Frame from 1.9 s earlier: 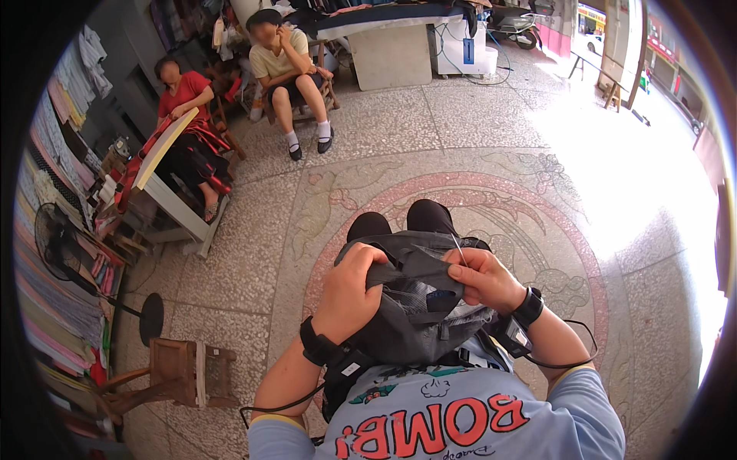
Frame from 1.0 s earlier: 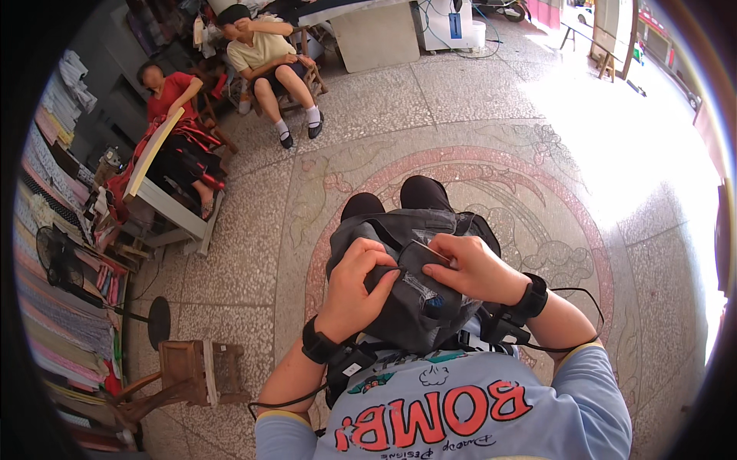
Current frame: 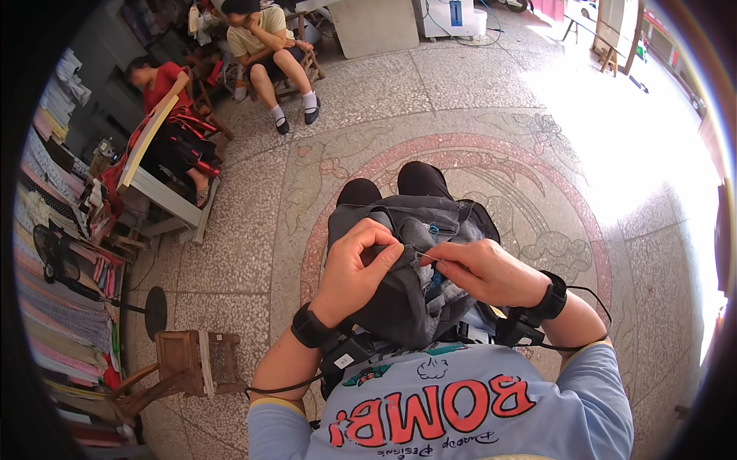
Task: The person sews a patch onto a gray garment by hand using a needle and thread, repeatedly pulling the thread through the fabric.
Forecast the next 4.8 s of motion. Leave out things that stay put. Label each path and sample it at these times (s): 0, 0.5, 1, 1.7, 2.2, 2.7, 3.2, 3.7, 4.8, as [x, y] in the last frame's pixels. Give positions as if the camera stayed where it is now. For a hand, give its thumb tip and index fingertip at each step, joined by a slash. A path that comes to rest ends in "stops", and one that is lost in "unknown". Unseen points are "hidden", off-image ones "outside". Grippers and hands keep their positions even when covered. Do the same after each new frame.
thin metal needle tool: [426, 255] [425, 255] [424, 254] [424, 257] [424, 254] [415, 249] [416, 234] [417, 218] [447, 213]
right hand: [446, 268]/[429, 262] [443, 268]/[428, 261] [441, 268]/[429, 261] [442, 271]/[431, 265] [438, 267]/[429, 263] [428, 260]/[443, 276] [603, 199]/[589, 231] [427, 251]/[427, 223] [449, 237]/[463, 243]

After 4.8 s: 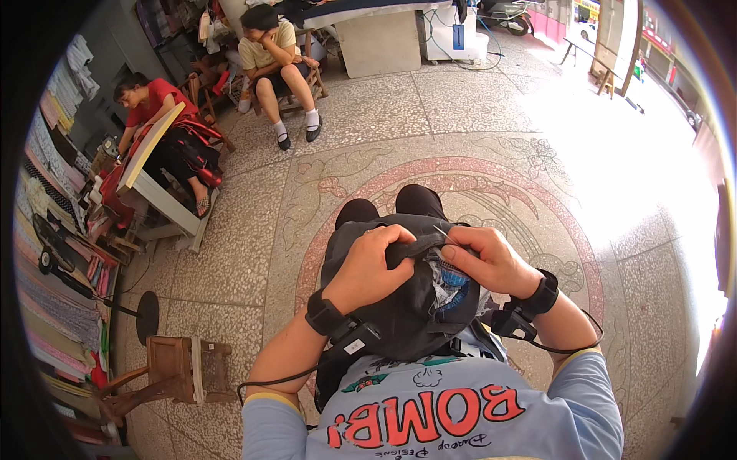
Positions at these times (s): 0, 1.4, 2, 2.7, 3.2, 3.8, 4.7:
dark gray garment: [409, 286] [411, 286] [409, 289] [412, 285] [391, 285] [406, 287] [410, 290]
thin metal needle tool: [443, 233] [420, 278] [414, 287] [437, 230] [404, 233] [416, 263] [418, 244]
left hand: [410, 263]/[412, 242] [396, 286]/[406, 287] [391, 306]/[400, 306] [387, 289]/[396, 288] [386, 253]/[377, 235] [390, 264]/[394, 265] [399, 279]/[384, 279]
right hand: [444, 255]/[458, 262] [432, 297]/[428, 281] [415, 305]/[408, 306] [429, 263]/[430, 254] [412, 247]/[405, 234] [416, 278]/[421, 269] [423, 277]/[427, 268]

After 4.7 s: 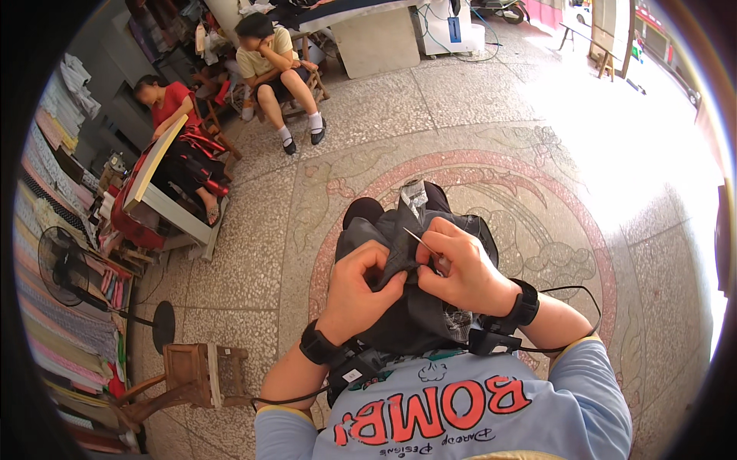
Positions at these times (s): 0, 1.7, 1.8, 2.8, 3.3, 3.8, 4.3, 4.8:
thin metal needle tool: [418, 239] [454, 247] [459, 244] [438, 281] [437, 280] [431, 275] [426, 273] [445, 278]
left hand: [401, 276]/[387, 276] [414, 249]/[417, 255] [413, 247]/[417, 251] [415, 262]/[421, 273] [415, 265]/[417, 273] [408, 261]/[410, 272] [406, 258]/[409, 271] [407, 254]/[412, 264]
right hand: [424, 272]/[428, 263] [455, 258]/[455, 230] [457, 257]/[457, 232] [459, 293]/[448, 285] [459, 294]/[446, 283] [456, 288]/[439, 278] [447, 285]/[436, 277] [464, 284]/[455, 285]

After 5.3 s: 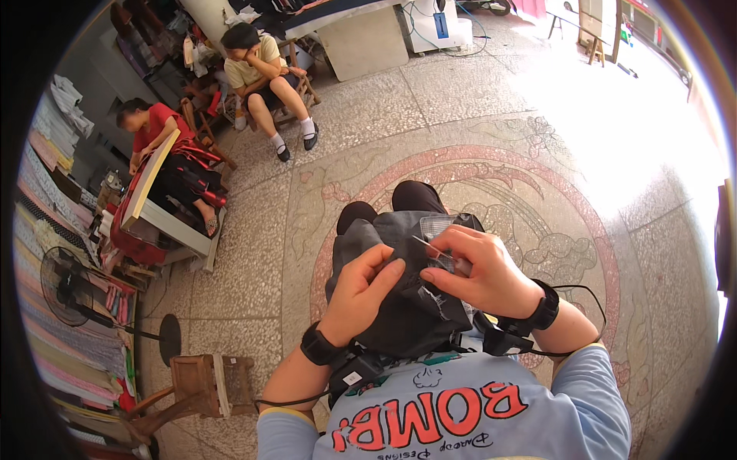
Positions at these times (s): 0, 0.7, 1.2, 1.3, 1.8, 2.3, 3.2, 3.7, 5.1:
dark gray garment: [408, 285] [409, 284] [413, 286] [412, 287] [407, 287] [406, 286] [411, 284] [412, 283] [389, 290]
thin metal needle tool: [428, 245] [446, 257] [428, 237] [426, 236] [424, 259] [421, 284] [410, 280] [406, 277] [413, 215]
left hand: [400, 264]/[404, 264] [406, 272]/[402, 266] [407, 291]/[409, 282] [406, 290]/[407, 282] [396, 275]/[392, 286] [403, 272]/[399, 292] [390, 267]/[388, 289] [387, 264]/[398, 277] [401, 270]/[396, 263]
right hand: [431, 272]/[438, 253] [438, 277]/[443, 279] [426, 257]/[427, 263] [424, 257]/[426, 262] [453, 239]/[447, 227] [446, 296]/[434, 282] [436, 296]/[424, 279] [429, 293]/[417, 276] [403, 244]/[409, 247]

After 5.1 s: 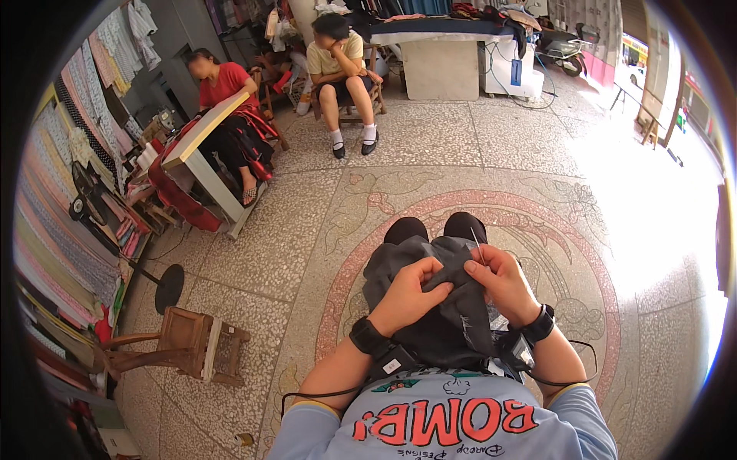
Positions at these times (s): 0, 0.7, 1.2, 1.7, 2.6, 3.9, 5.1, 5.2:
dark gray garment: [435, 304] [435, 303] [462, 294] [425, 264] [438, 304] [429, 298] stops
thin metal needle tool: [477, 243] [481, 240] [517, 206] [524, 187] [487, 249] [464, 284] [476, 307] [474, 305]
left hand: [449, 289]/[446, 281] [428, 292]/[426, 289] [457, 298]/[474, 271] [343, 239]/[354, 212] [455, 283]/[453, 267] [451, 310]/[449, 297] [447, 303]/[445, 295] [447, 303]/[445, 295]
right hand: [462, 266]/[464, 270] [478, 255]/[464, 255] [521, 226]/[503, 230] [510, 206]/[499, 207] [483, 271]/[476, 271] [470, 298]/[470, 289] [492, 321]/[491, 322] [490, 321]/[491, 322]

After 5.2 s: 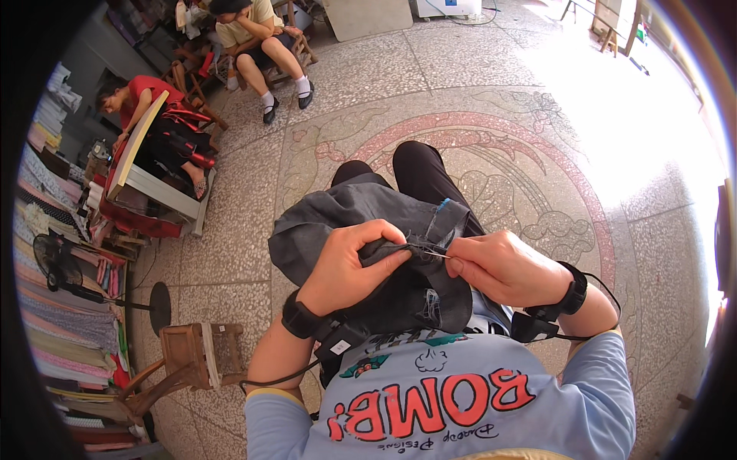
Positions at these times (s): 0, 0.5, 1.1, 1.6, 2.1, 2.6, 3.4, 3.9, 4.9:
thin metal needle tool: [436, 254] [436, 253] [428, 251] [426, 237] [424, 224] [411, 245] [440, 206] [426, 213] [440, 207]
left hand: [404, 257]/[398, 248] [402, 257]/[397, 248] [407, 258]/[402, 249] [410, 257]/[402, 250] [398, 236]/[399, 218] [404, 260]/[420, 200] [407, 248]/[385, 188] [406, 243]/[408, 227] [421, 251]/[405, 243]
right hand: [459, 271]/[462, 270] [457, 270]/[461, 267] [451, 263]/[454, 267] [493, 207]/[487, 221] [427, 246]/[425, 227] [431, 252]/[433, 244] [452, 230]/[456, 225] [444, 224]/[430, 208] [451, 219]/[444, 202]

